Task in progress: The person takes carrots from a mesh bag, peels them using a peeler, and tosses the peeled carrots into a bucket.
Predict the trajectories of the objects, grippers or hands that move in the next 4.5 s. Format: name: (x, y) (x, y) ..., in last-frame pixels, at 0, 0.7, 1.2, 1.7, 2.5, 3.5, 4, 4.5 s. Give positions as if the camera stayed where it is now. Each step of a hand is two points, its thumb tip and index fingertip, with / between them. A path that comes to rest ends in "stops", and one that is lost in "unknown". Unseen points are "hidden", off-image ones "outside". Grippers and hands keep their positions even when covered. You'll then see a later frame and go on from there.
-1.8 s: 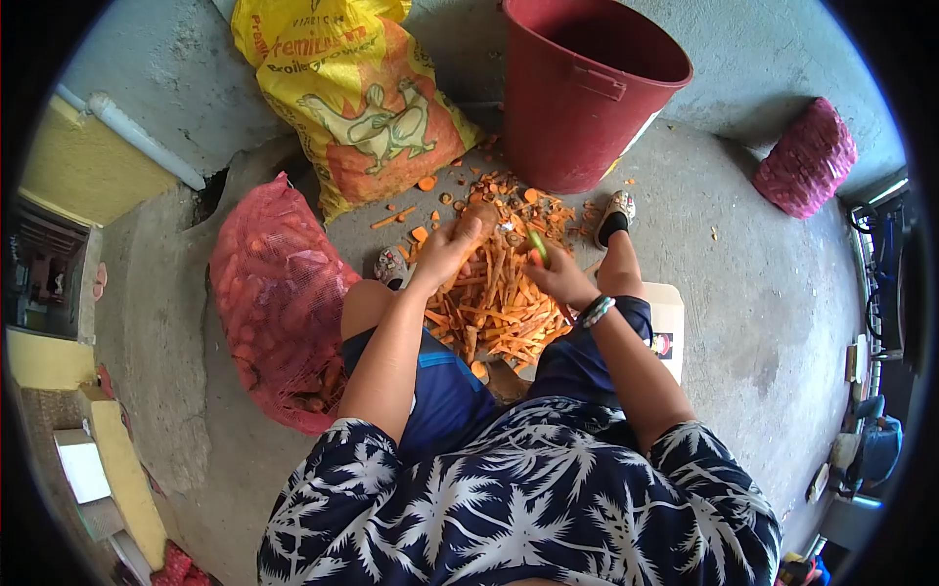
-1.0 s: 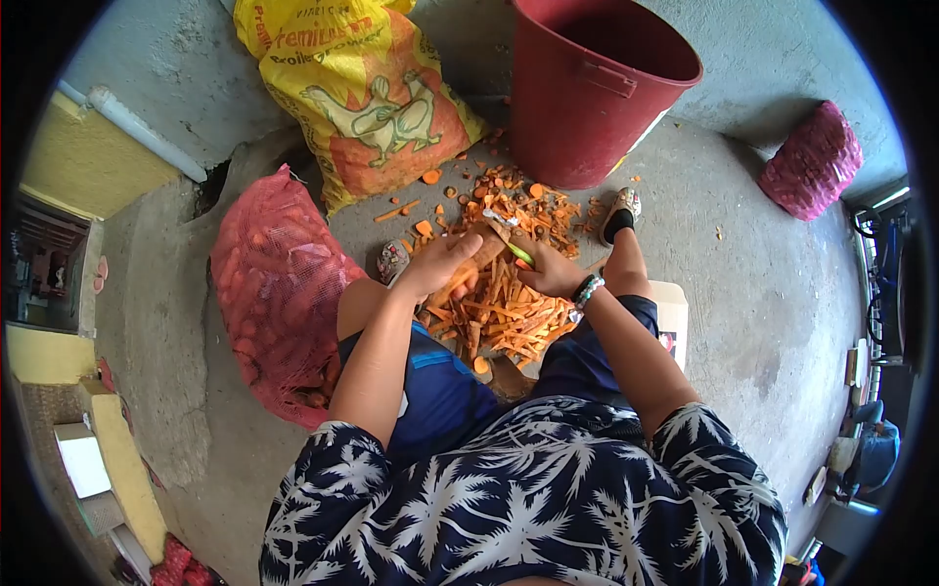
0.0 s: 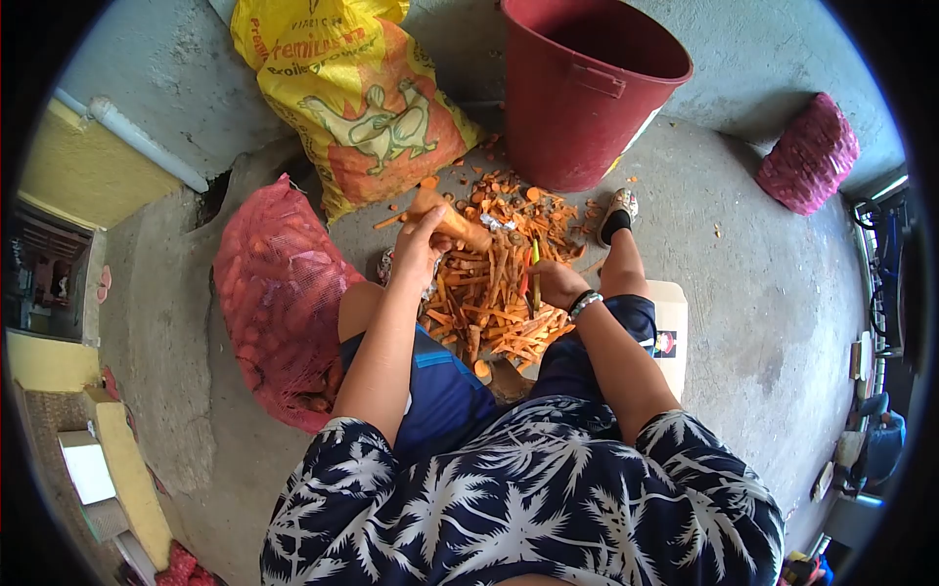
carrot: (450, 221) (478, 221) (458, 216) (460, 218) (463, 213) (466, 226) (475, 220) (475, 213)
yellow-green handled knife: (536, 264) (598, 171) (546, 166) (581, 134) (546, 158) (608, 104) (543, 141) (547, 149)
orange plastic peeler: (528, 284) (535, 197) (495, 214) (527, 164) (495, 203) (557, 136) (505, 181) (502, 194)
left hand: (436, 210)/(440, 212) (474, 238)/(494, 233) (437, 209)/(474, 220) (438, 210)/(465, 213) (444, 208)/(468, 211) (436, 221)/(465, 220) (449, 212)/(472, 212) (452, 212)/(477, 208)
right hand: (531, 265)/(529, 269) (554, 186)/(561, 179) (505, 209)/(521, 187) (527, 163)/(546, 144) (501, 196)/(519, 173) (563, 124)/(579, 114) (503, 180)/(516, 156) (506, 191)/(522, 163)

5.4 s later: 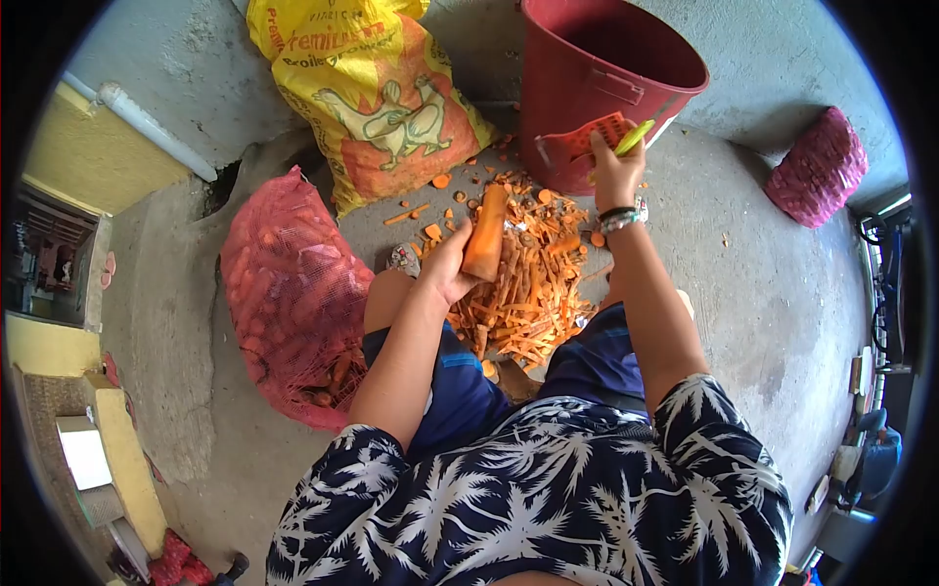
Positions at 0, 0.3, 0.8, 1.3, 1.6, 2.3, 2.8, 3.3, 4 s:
carrot: (487, 233) (496, 244) (504, 242) (495, 238) (499, 247) (504, 257) (475, 222) (506, 218) (501, 237)
yellow-green handled knife: (646, 127) (576, 143) (606, 131) (636, 149) (646, 149) (640, 151) (600, 214) (595, 204) (634, 152)
orange plastic peeler: (584, 139) (532, 180) (561, 161) (580, 164) (588, 158) (583, 168) (559, 209) (558, 194) (581, 165)
left hand: (468, 218)/(494, 225) (482, 219)/(504, 225) (474, 214)/(494, 232) (483, 213)/(495, 230) (488, 222)/(508, 240) (490, 232)/(521, 256) (465, 219)/(486, 210) (489, 245)/(505, 204) (504, 264)/(502, 258)
right hand: (594, 133)/(617, 121) (534, 182)/(546, 155) (568, 155)/(583, 138) (587, 156)/(605, 148) (597, 150)/(614, 148) (597, 159)/(607, 149) (564, 215)/(568, 210) (565, 194)/(564, 185) (591, 159)/(609, 151)

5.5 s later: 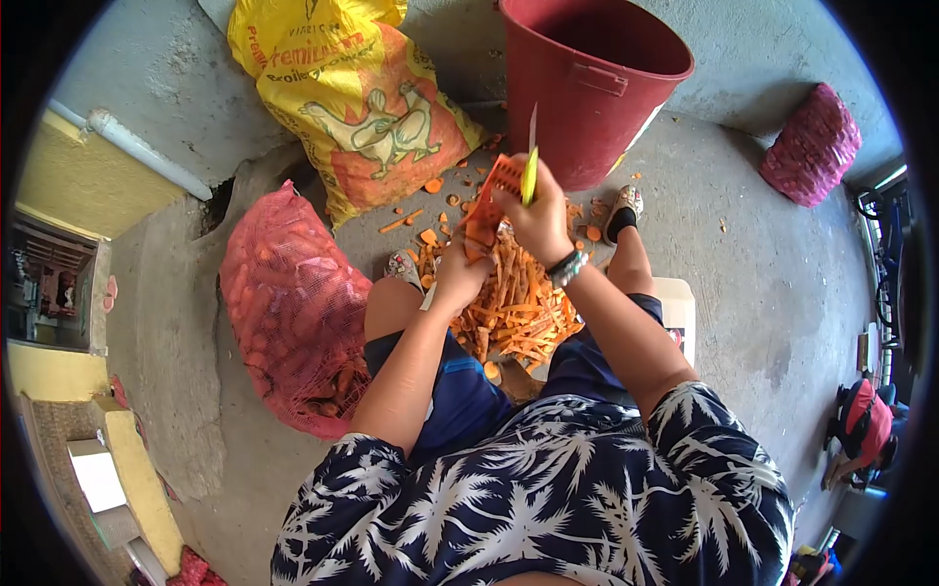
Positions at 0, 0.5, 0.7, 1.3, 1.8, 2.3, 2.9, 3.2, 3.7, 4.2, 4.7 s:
carrot: (475, 239) (478, 241) (467, 238) (474, 250) (474, 250) (468, 235) (477, 228) (466, 229) (452, 223) (462, 229) (438, 234)
yellow-green handled knife: (533, 154) (600, 135) (622, 136) (580, 168) (615, 202) (564, 203) (574, 206) (628, 177) (511, 240) (508, 238) (524, 285)
orange plastic peeler: (493, 202) (551, 163) (556, 157) (520, 190) (565, 198) (554, 230) (544, 225) (571, 196) (528, 300) (504, 286) (532, 333)
left hand: (492, 259)/(481, 243) (481, 259)/(468, 238) (481, 258)/(470, 240) (492, 265)/(487, 261) (487, 263)/(489, 263) (490, 248)/(475, 222) (445, 225)/(449, 219) (430, 220)/(447, 219) (414, 217)/(425, 222) (426, 219)/(434, 225) (398, 219)/(434, 222)
right hand: (498, 190)/(510, 165) (555, 158)/(572, 148) (569, 146)/(586, 137) (529, 183)/(547, 168) (571, 193)/(585, 193) (561, 224)/(567, 203) (536, 228)/(543, 212) (572, 191)/(587, 173) (518, 282)/(505, 255) (501, 275)/(496, 253) (530, 312)/(532, 309)

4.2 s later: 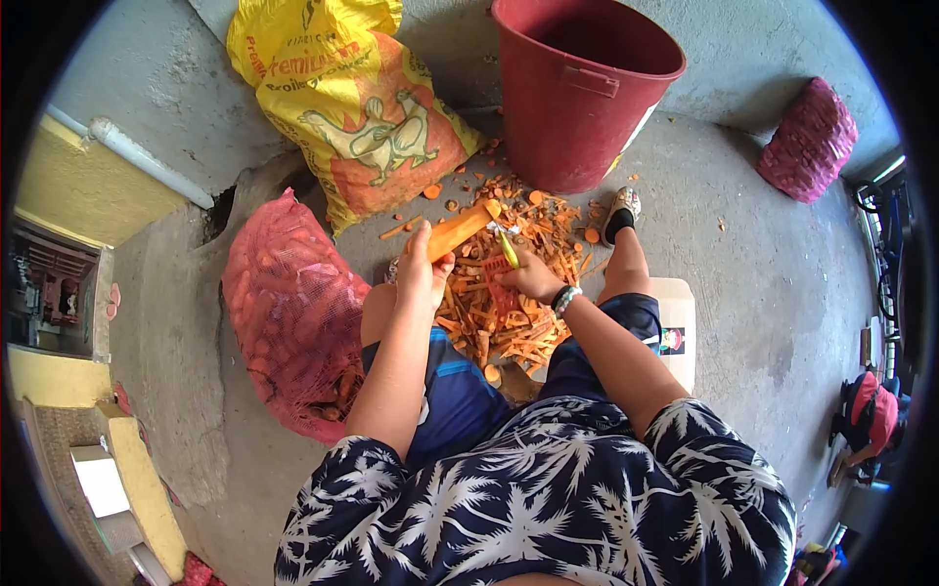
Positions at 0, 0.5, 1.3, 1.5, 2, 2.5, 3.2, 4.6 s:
carrot: (458, 231) (433, 237) outside hidden hidden hidden hidden hidden
carrot: hidden hidden hidden hidden hidden hidden (374, 265) (449, 216)
yellow-green handled knife: (503, 240) (522, 287) (531, 283) (522, 293) (519, 291) (521, 294) (526, 269) (534, 231)
orange plastic peeler: (500, 287) (531, 335) (540, 331) (537, 341) (530, 332) (533, 336) (528, 315) (519, 263)
left hand: (422, 223)/(430, 229) (394, 222)/(429, 226) (487, 72)/(423, 25) (353, 289)/(342, 288) (352, 397)/(321, 390) (317, 380)/(327, 388) (324, 323)/(336, 318) (440, 228)/(434, 217)
right hand: (497, 276)/(492, 256) (528, 314)/(530, 311) (540, 306)/(540, 299) (532, 317)/(535, 308) (526, 313)/(529, 304) (525, 314)/(530, 307) (526, 296)/(530, 286) (522, 248)/(519, 243)

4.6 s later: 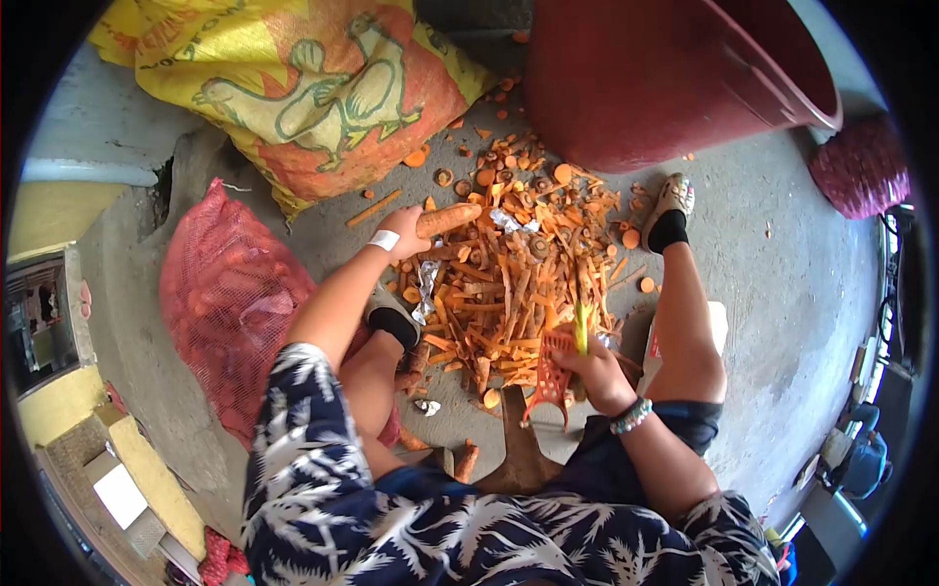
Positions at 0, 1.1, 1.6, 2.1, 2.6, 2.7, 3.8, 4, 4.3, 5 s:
carrot: (440, 221) (529, 493) (463, 487) (553, 545) (501, 415) (501, 420) (466, 399) (433, 426) (426, 457) (523, 494)
yellow-green handled knife: (581, 315) (541, 365) (554, 376) (586, 362) (606, 460) (600, 454) (528, 358) (546, 350) (588, 370) (705, 396)
orange plastic peeler: (552, 374) (539, 409) (538, 423) (560, 412) (599, 505) (598, 501) (575, 414) (562, 410) (543, 414) (576, 448)
left hand: (427, 243)/(418, 221) (526, 547)/(543, 466) (472, 529)/(460, 441) (514, 583)/(550, 516) (488, 461)/(479, 418) (482, 466)/(476, 425) (445, 435)/(434, 404) (464, 458)/(445, 433) (462, 486)/(429, 410) (461, 547)/(521, 449)
right hand: (560, 351)/(555, 330) (549, 395)/(551, 377) (541, 403)/(542, 404) (569, 396)/(569, 384) (588, 488)/(598, 465) (588, 483)/(592, 463) (525, 383)/(541, 368) (543, 370)/(560, 372) (544, 398)/(542, 405) (619, 437)/(587, 411)

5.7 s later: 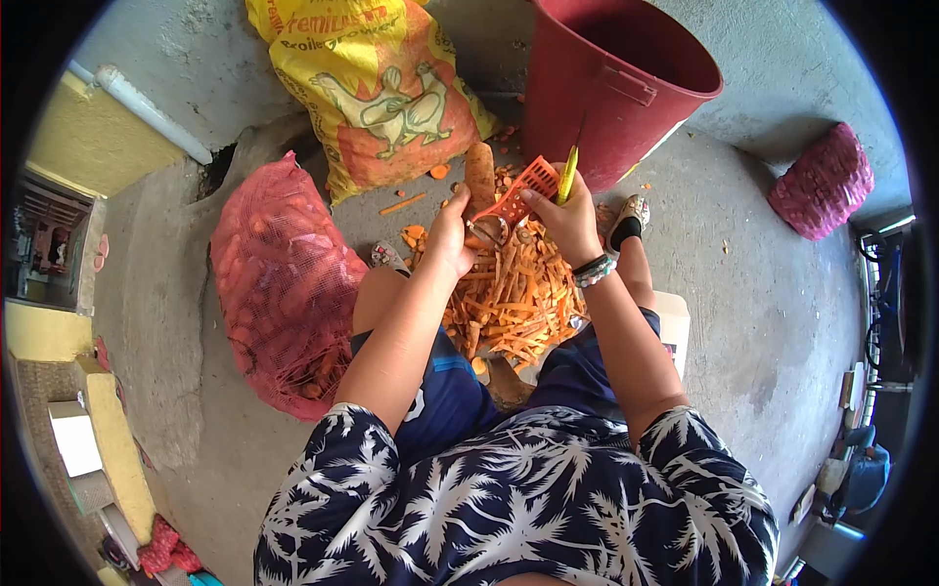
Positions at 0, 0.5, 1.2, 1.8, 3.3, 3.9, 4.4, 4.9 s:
carrot: (481, 193) (479, 202) (491, 206) (495, 196) (465, 199) (487, 224) (429, 205) hidden
yellow-green handled knife: (572, 157) (631, 109) (615, 78) (562, 138) (558, 156) (565, 114) (469, 211) hidden
orange plastic peeler: (521, 196) (568, 124) (569, 116) (521, 174) (513, 194) (525, 152) hidden hidden
left hand: (462, 185)/(488, 190) (462, 185)/(482, 194) (470, 192)/(491, 197) (472, 188)/(495, 192) (449, 191)/(467, 185) (463, 199)/(486, 199) (417, 198)/(433, 200) unknown
right hand: (525, 189)/(541, 172) (579, 116)/(598, 113) (581, 104)/(595, 94) (532, 168)/(543, 151) (519, 188)/(533, 165) (535, 144)/(545, 122) (530, 217)/(530, 199) unknown

